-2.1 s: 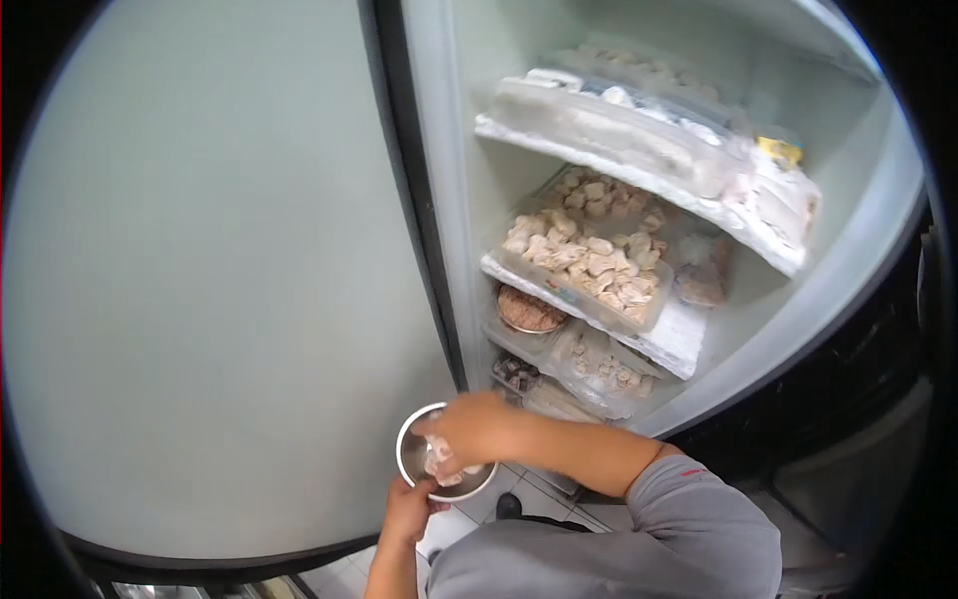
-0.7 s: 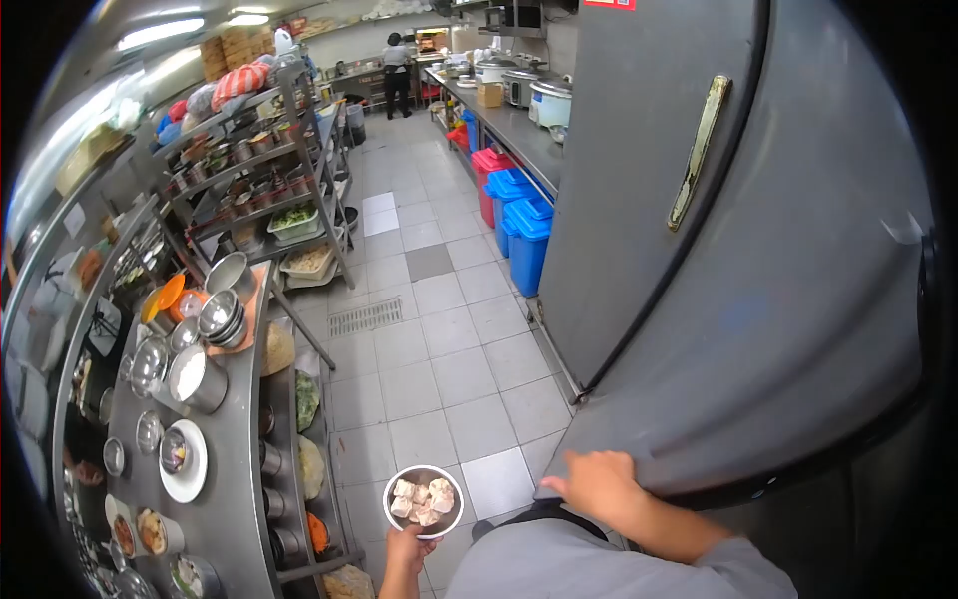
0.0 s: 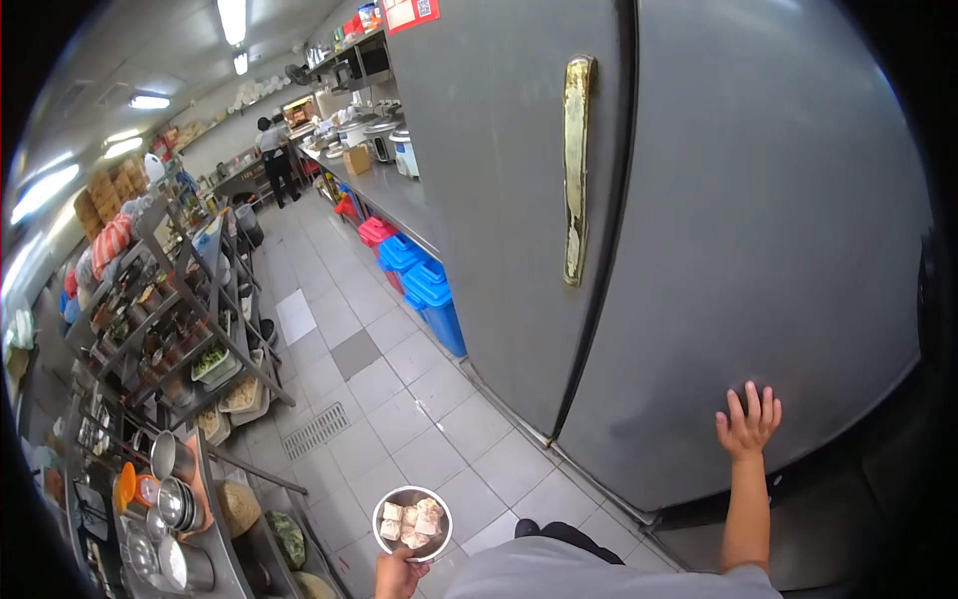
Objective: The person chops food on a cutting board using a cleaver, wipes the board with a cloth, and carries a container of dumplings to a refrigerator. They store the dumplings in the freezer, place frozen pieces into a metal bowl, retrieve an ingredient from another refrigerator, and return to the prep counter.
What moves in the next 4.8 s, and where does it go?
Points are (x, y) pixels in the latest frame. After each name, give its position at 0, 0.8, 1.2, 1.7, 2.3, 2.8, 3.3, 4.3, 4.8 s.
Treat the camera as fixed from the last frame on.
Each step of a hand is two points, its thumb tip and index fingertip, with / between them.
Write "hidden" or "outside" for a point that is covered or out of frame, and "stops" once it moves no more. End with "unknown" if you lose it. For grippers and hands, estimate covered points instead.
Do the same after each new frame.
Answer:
metal bowl for frozen pieces: (412, 524) (342, 452) (303, 406) (312, 405) (323, 403) (361, 392) (330, 398) (309, 383) (306, 380)
handful of frozen food pieces: (410, 523) (341, 450) (302, 406) hidden hidden (361, 393) (329, 399) (308, 383) (306, 379)
plain gray freezer door: (756, 255) (785, 203) stops
gray refrigerator door with brass handle: (509, 210) (510, 191) (439, 131) (370, 142) (300, 160) stops
white perforated plastic basket: hidden hidden (447, 90) (447, 90) (447, 90) (473, 92) (451, 94) stops
clear plastic bag of white food: hidden hidden hidden hidden hidden hidden (501, 71) (516, 55) (455, 104)
left hand: (408, 547)/(414, 540) (342, 463)/(349, 459) (304, 422)/(310, 417) unknown
right hand: (724, 404)/(733, 389) (520, 169)/(550, 168) (305, 302)/(334, 247) unknown

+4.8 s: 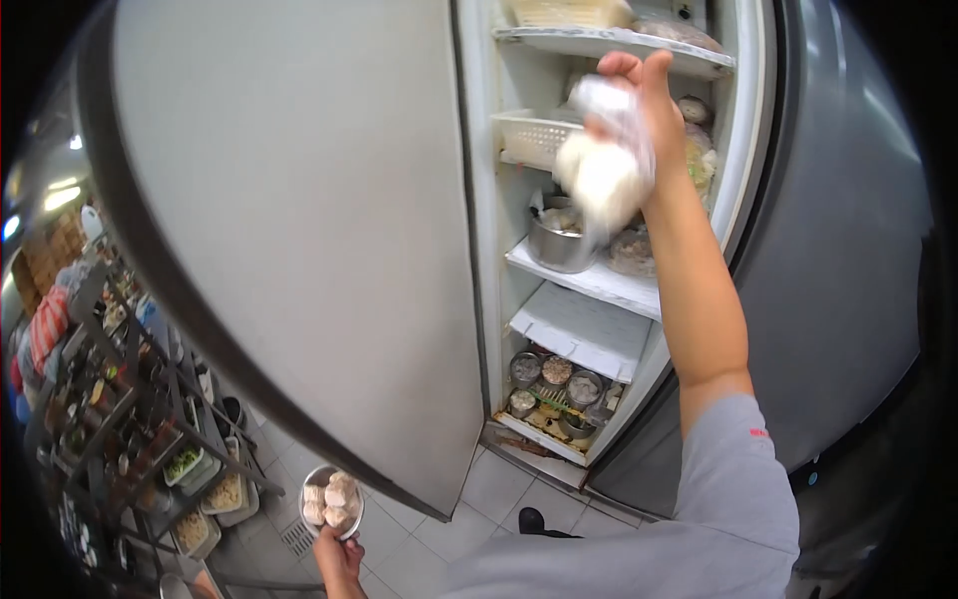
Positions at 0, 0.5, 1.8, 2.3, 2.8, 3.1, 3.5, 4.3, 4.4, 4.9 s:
metal bowl for frozen pieces: (331, 503) (405, 551) (258, 441) (213, 386) (192, 335) (184, 310) (173, 306) (166, 274) (159, 278) (142, 294)
handful of frozen food pieces: (331, 502) hidden (257, 441) (212, 386) (191, 334) (183, 310) (173, 306) (166, 274) (158, 277) (142, 294)
gray refrigerator door with brass handle: (299, 240) (393, 237) (535, 276) hidden hidden hidden hidden hidden hidden hidden
clear plastic bag of white food: (606, 162) (410, 499) (420, 387) (298, 324) (264, 289) (250, 274) (227, 271) (227, 258) (215, 249) (143, 261)
left hand: (336, 525)/(340, 517) (389, 547)/(392, 535) (259, 451)/(262, 450) (211, 391)/(215, 392) unknown
right hand: (657, 63)/(603, 73) (347, 552)/(359, 541) (438, 386)/(452, 388) (324, 339)/(329, 329) unknown

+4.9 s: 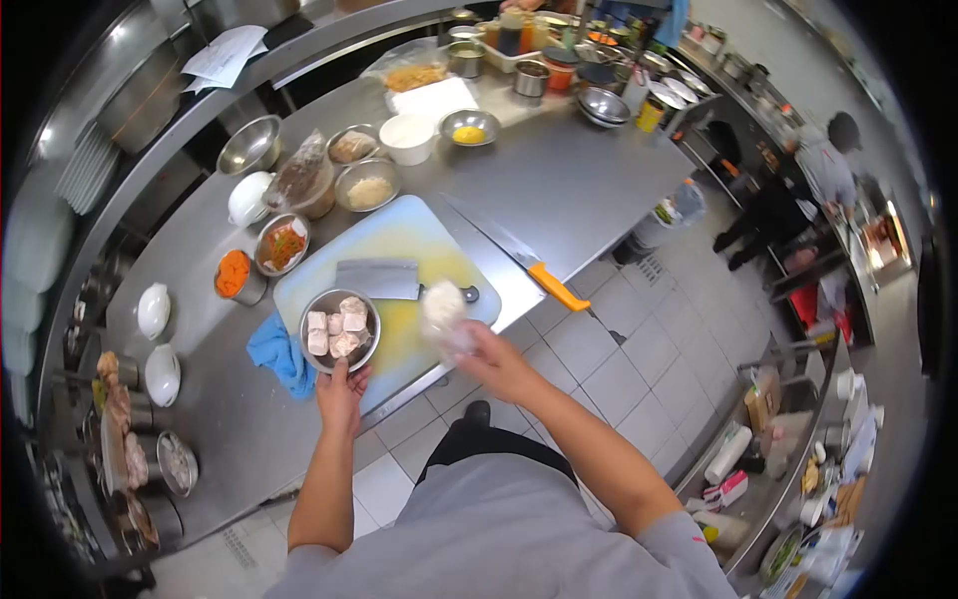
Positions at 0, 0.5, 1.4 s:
clear plastic bag of white food: (443, 317) (352, 247) (352, 247)
blue cloth: (280, 353) (280, 356) (233, 417)
cleaver with black handle: (394, 282) (408, 286) (447, 296)
left hand: (340, 360)/(344, 355) (280, 354)/(262, 342) (235, 398)/(222, 407)
right hand: (463, 358)/(458, 335) (456, 313)/(443, 285) (498, 320)/(516, 316)

